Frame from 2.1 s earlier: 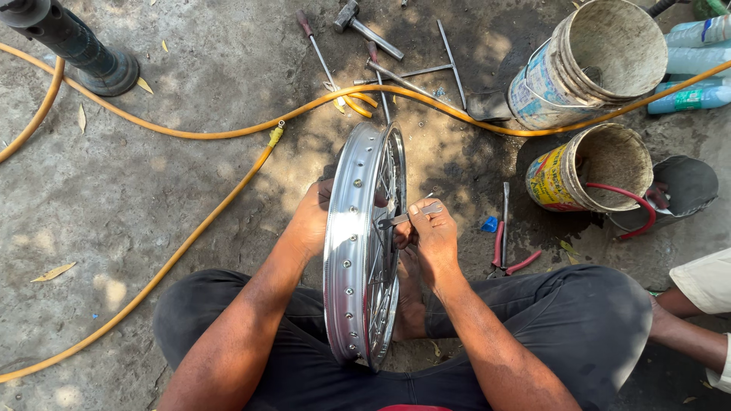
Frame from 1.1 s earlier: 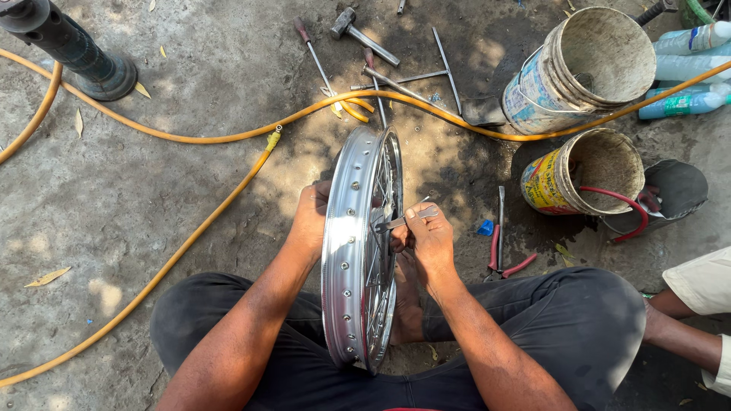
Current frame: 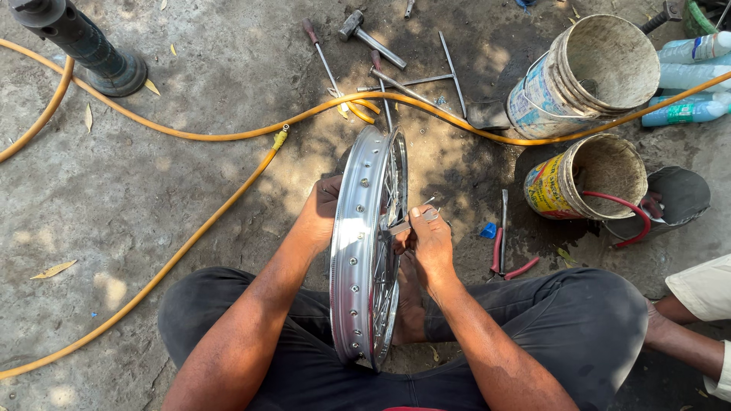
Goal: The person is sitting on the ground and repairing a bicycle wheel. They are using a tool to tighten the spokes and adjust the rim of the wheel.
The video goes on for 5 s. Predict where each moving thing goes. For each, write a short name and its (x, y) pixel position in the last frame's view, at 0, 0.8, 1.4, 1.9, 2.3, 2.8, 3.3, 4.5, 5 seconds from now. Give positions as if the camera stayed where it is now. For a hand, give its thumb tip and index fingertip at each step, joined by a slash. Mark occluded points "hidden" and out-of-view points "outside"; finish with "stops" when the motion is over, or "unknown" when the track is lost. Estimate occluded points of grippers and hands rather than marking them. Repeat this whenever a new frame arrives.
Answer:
left hand: (372, 199)/(378, 192) (344, 177)/(349, 169) (359, 194)/(367, 175) (360, 196)/(367, 179) (359, 197)/(365, 179) (361, 196)/(364, 182) (362, 190)/(363, 177) (369, 187)/(359, 179) (365, 179)/(367, 175)
right hand: (417, 210)/(409, 223) (372, 205)/(374, 196) (370, 195)/(364, 189) (369, 196)/(367, 188) (366, 197)/(365, 191) (365, 200)/(362, 189) (369, 196)/(364, 190) (367, 199)/(362, 187) (395, 180)/(410, 163)

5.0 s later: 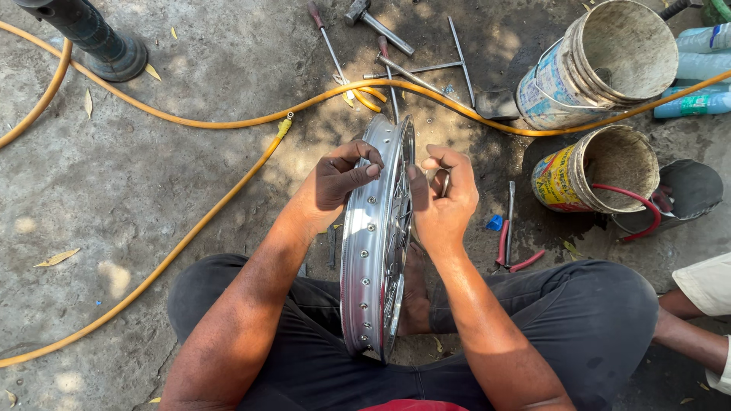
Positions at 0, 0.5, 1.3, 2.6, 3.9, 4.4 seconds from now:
small flat metal spoke wrench: hidden hidden (453, 202) (421, 181) hidden (418, 158)
left hand: (375, 169)/(377, 165) (369, 163)/(373, 166) (376, 189)/(383, 167) (375, 180)/(379, 198) (374, 182)/(383, 190) (369, 177)/(380, 190)
right hand: (405, 171)/(421, 154) (379, 179)/(383, 167) (451, 200)/(458, 204) (426, 173)/(415, 178) (423, 101)/(414, 111) (414, 154)/(427, 148)

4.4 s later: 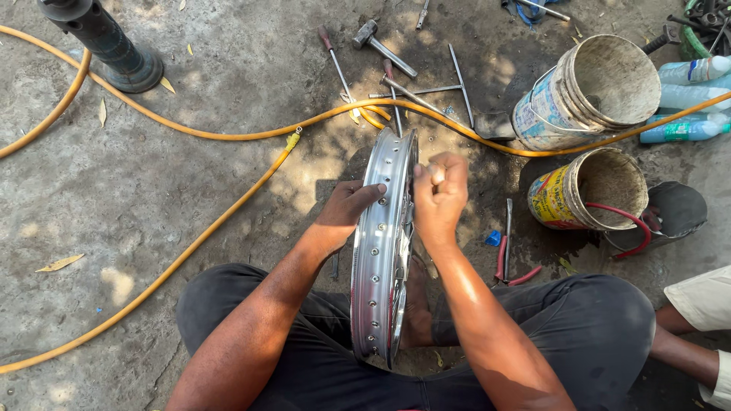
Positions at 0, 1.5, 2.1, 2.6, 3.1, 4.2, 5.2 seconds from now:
small flat metal spoke wrench: (425, 174) hidden (414, 206) (421, 204) hidden (412, 233) (421, 191)
right hand: (422, 169)/(434, 164) (431, 129)/(422, 143) (422, 197)/(424, 200) (465, 162)/(444, 167) (422, 155)/(422, 157) (434, 216)/(426, 219) (424, 185)/(433, 183)

